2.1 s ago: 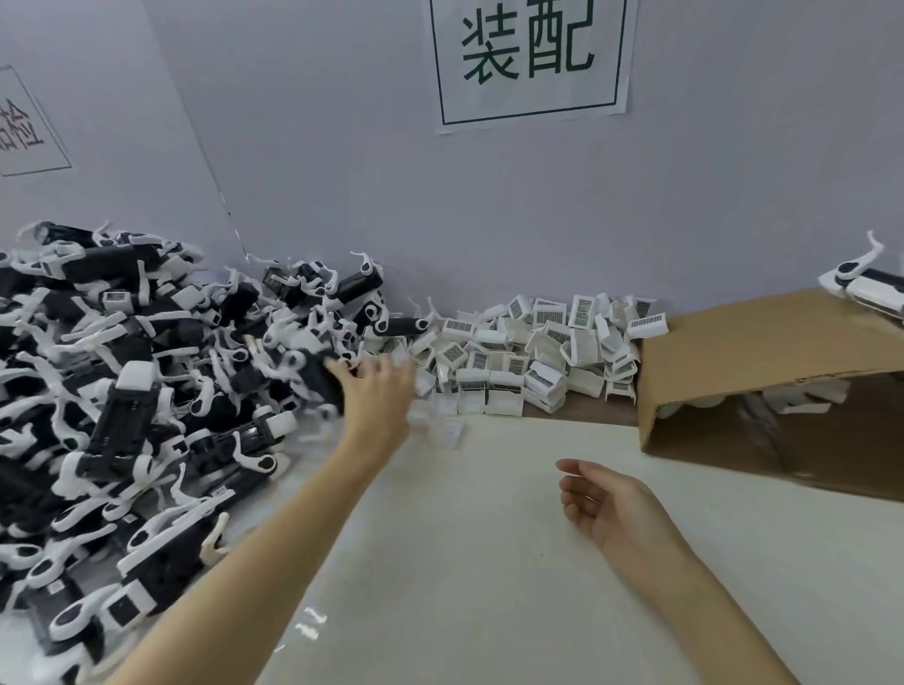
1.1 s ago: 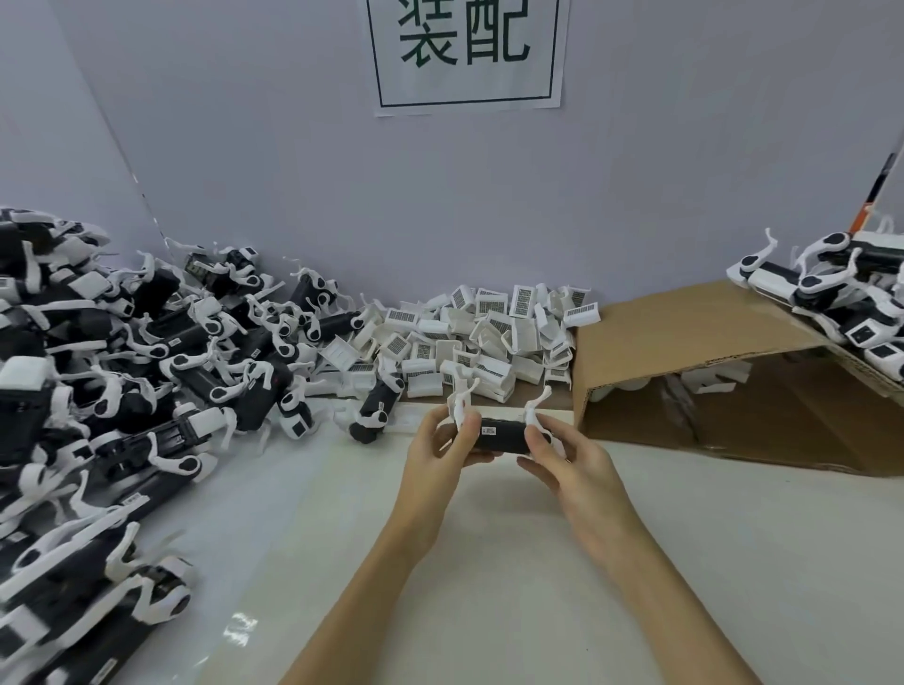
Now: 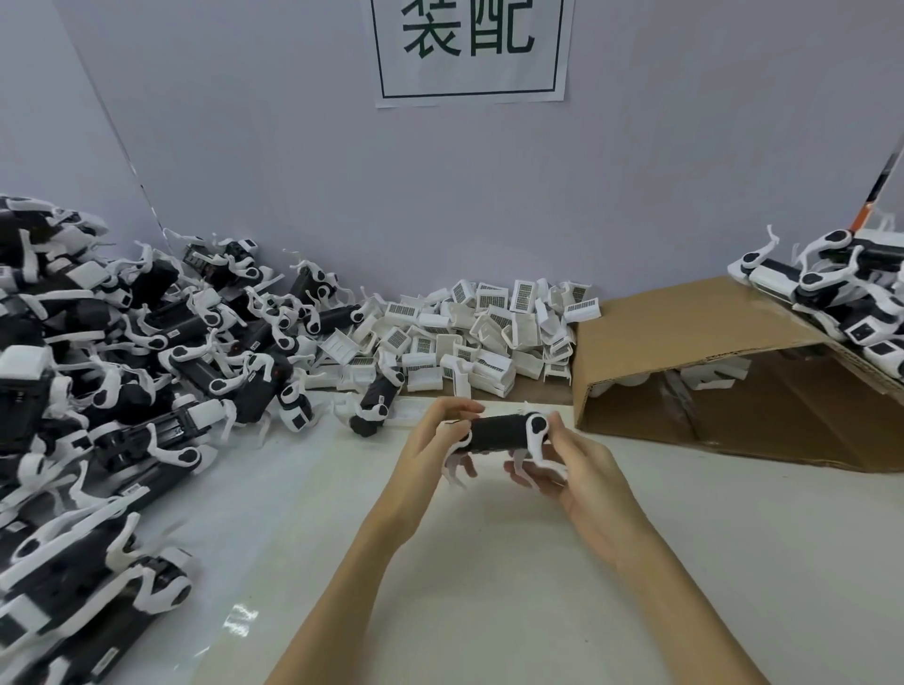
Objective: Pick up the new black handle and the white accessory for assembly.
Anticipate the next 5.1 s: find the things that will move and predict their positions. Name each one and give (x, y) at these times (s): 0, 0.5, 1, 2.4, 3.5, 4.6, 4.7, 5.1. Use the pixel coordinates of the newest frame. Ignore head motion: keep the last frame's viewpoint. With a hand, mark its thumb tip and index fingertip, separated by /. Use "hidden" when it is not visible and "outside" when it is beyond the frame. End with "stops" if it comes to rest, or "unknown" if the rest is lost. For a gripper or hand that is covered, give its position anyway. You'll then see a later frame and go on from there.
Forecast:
black handle with white legs: (500, 434) (507, 411) (546, 428) (453, 453) (457, 458) (488, 446) (492, 445) (484, 449)
white cover with grille: hidden hidden hidden (526, 422) (530, 404) (498, 435) (501, 434) (492, 440)
left hand: (466, 422)/(483, 411) (494, 428)/(479, 389) (550, 472)/(513, 391) (410, 381)/(443, 414) (380, 395)/(441, 435) (491, 425)/(487, 424) (492, 425)/(489, 428) (469, 404)/(477, 430)
right hand: (552, 410)/(519, 423) (537, 418)/(533, 399) (517, 439)/(530, 418) (455, 491)/(477, 424) (520, 428)/(525, 396) (494, 463)/(494, 418) (499, 462)/(498, 418) (488, 468)/(484, 419)

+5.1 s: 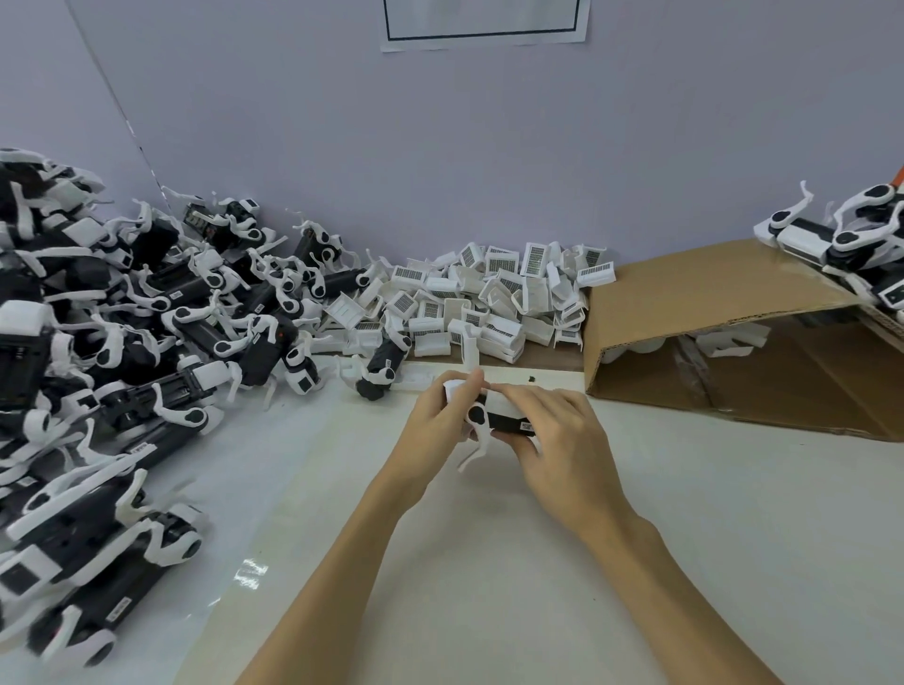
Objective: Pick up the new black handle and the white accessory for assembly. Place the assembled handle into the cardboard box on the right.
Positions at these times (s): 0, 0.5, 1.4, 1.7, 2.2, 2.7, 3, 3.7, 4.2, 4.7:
black handle with white legs: (494, 412) (497, 435) (484, 402) (504, 402) (543, 364) hidden hidden hidden hidden hidden
black handle with white legs: (383, 366) (383, 366) (383, 366) (383, 366) (383, 366) (383, 366) (401, 371) (531, 392) (518, 385) (528, 395)
white cover with grille: (503, 403) (509, 435) (495, 396) (518, 397) hidden hidden hidden hidden hidden hidden
left hand: (479, 366)/(487, 394) (492, 420)/(501, 388) (478, 369)/(466, 422) (500, 386)/(491, 386) (414, 353)/(453, 378) (406, 404)/(387, 368) (383, 400)/(386, 381) (505, 376)/(458, 323) (480, 384)/(476, 353) (445, 351)/(484, 359)
right hand: (498, 432)/(494, 382) (507, 432)/(499, 421) (499, 432)/(507, 379) (512, 429)/(521, 378) (540, 363)/(545, 362) (592, 372)/(566, 373) (552, 410)/(533, 409) (569, 370)/(546, 385) (577, 362)/(531, 374) (563, 391)/(560, 359)

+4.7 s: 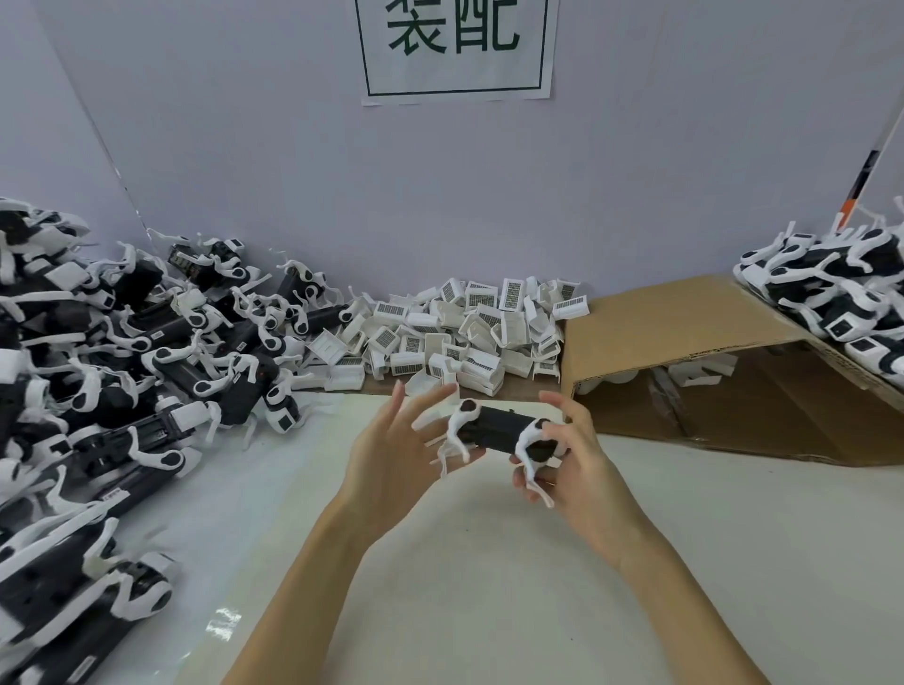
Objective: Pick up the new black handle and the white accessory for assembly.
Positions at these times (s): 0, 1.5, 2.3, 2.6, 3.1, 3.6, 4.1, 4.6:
black handle with white legs: (501, 432) (507, 448) (461, 435) (405, 457) (343, 426) (346, 433) (362, 435) (421, 460)
white cover with grille: hidden hidden hidden hidden (415, 434) (419, 465) (449, 446) (483, 423)
left hand: (422, 390)/(462, 395) (512, 465)/(493, 409) (429, 424)/(442, 396) (348, 380)/(406, 431) (276, 417)/(335, 418) (270, 414)/(332, 422) (282, 400)/(342, 422) (347, 394)/(405, 435)
right hand: (536, 427)/(534, 395) (489, 478)/(481, 429) (463, 478)/(497, 388) (437, 472)/(463, 396) (443, 485)/(450, 482) (422, 501)/(425, 438) (467, 473)/(484, 478) (474, 436)/(494, 409)

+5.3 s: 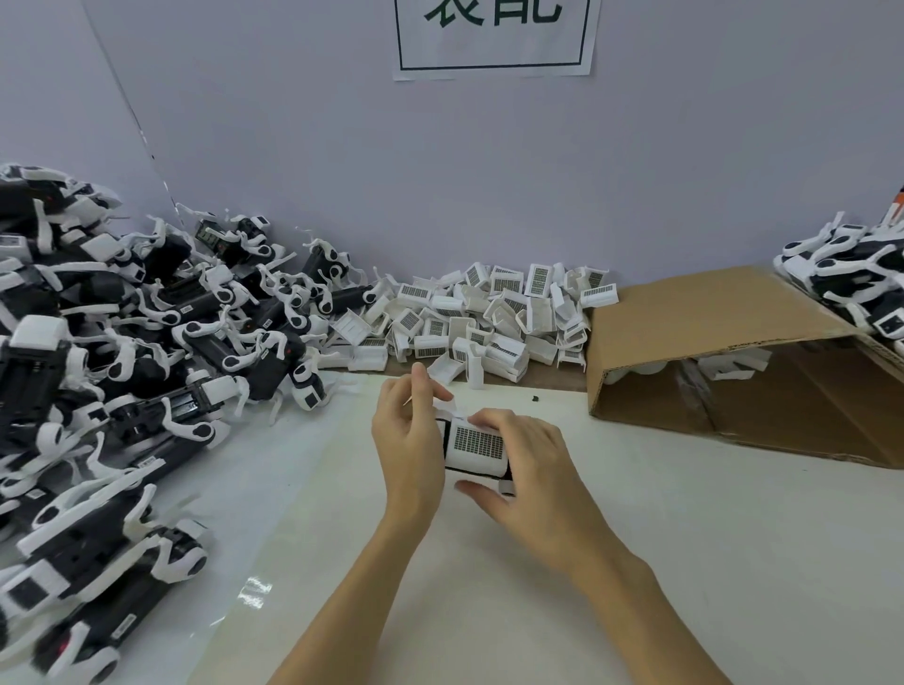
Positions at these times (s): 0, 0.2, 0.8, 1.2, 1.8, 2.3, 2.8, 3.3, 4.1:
black handle with white legs: (469, 451) (476, 441) (501, 419) (507, 420) (503, 425) (507, 429) (514, 418) (518, 429) hidden
white cover with grille: (477, 448) (484, 441) (507, 437) (513, 432) (512, 434) (514, 418) (531, 408) hidden hidden
left hand: (417, 367)/(449, 403) (430, 363)/(452, 382) (491, 405)/(491, 376) (501, 410)/(502, 379) (502, 415)/(501, 379) (503, 417)/(497, 401) (507, 403)/(504, 381) (445, 378)/(474, 378) (413, 399)/(422, 399)
right hand: (457, 484)/(472, 422) (470, 471)/(484, 416) (494, 456)/(505, 395) (523, 436)/(520, 402) (522, 426)/(517, 406) (511, 452)/(515, 404) (520, 440)/(524, 399) (510, 442)/(516, 413) (533, 424)/(510, 423)

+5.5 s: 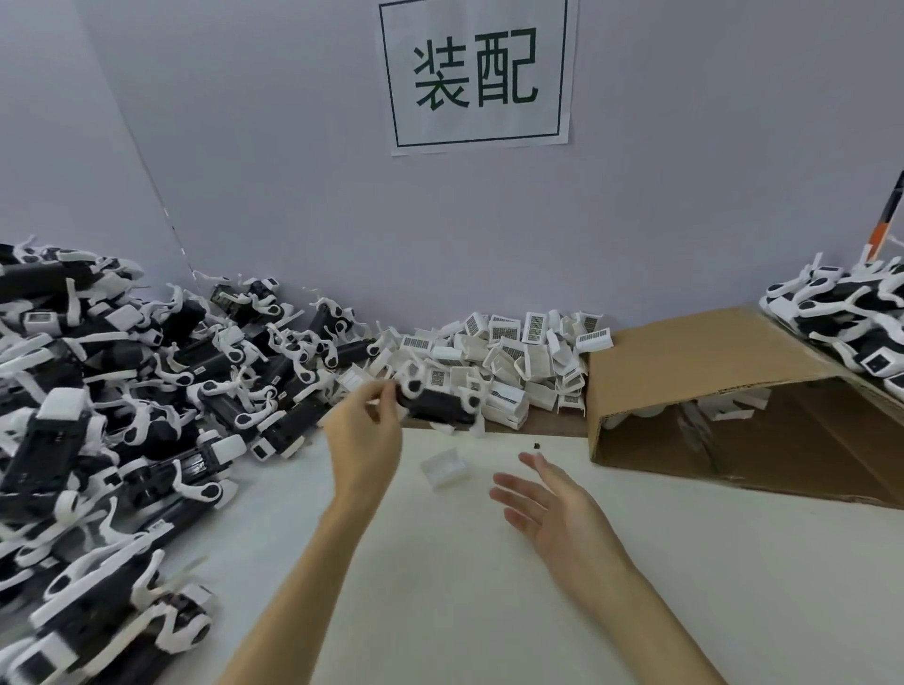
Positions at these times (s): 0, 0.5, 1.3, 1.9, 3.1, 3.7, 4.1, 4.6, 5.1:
black handle with white legs: (435, 403) (520, 466) (510, 479) (434, 501) (433, 498) (453, 510) (436, 507) (484, 496) (499, 483)
white cover with grille: (445, 469) hidden hidden hidden (512, 475) (456, 503) (448, 504) (480, 495) (515, 486)
left hand: (385, 388)/(399, 386) (466, 443)/(478, 439) (453, 435)/(479, 430) (359, 427)/(417, 465) (349, 433)/(410, 475) (383, 432)/(433, 471) (376, 432)/(434, 470) (492, 471)/(482, 456) (498, 484)/(475, 434)
right hand: (529, 458)/(511, 460) (552, 445)/(529, 455) (531, 472)/(525, 444) (454, 541)/(455, 458) (517, 459)/(514, 445) (457, 535)/(454, 489) (455, 534)/(451, 489) (486, 509)/(487, 471) (501, 503)/(499, 468)

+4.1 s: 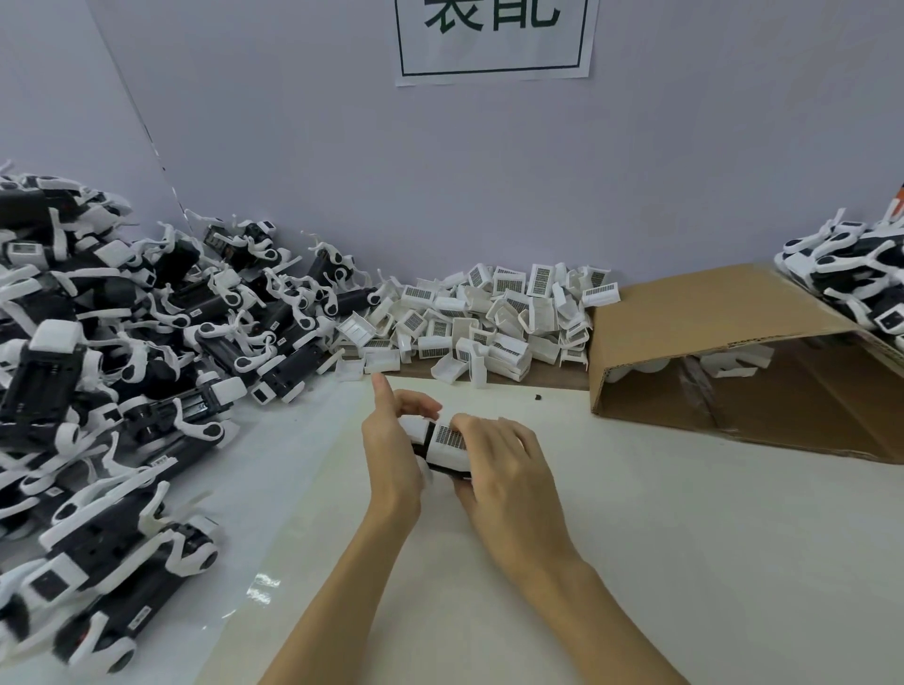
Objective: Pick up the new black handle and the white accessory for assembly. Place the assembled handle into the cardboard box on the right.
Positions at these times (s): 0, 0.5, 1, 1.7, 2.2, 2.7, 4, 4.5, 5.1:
black handle with white legs: (441, 446) (488, 437) (505, 423) (496, 422) (503, 422) (500, 422) hidden hidden hidden
black handle with white legs: (291, 370) (291, 370) (291, 370) (291, 370) (291, 370) (291, 370) (291, 370) (300, 339) (530, 422)
white cover with grille: (451, 446) (484, 438) (519, 430) (510, 425) (522, 422) hidden hidden hidden hidden
left hand: (379, 374)/(437, 413) (496, 415)/(486, 401) (502, 428)/(480, 379) (503, 431)/(486, 403) (477, 396)/(476, 411) (466, 384)/(492, 404) (388, 388)/(351, 365) (316, 373)/(301, 373) (535, 443)/(520, 384)
right hand: (456, 476)/(454, 432) (488, 452)/(490, 416) (504, 446)/(504, 412) (501, 442)/(507, 400) (514, 441)/(511, 400) (502, 450)/(500, 398) (523, 434)/(500, 436) (520, 435)/(497, 437) (547, 410)/(549, 392)

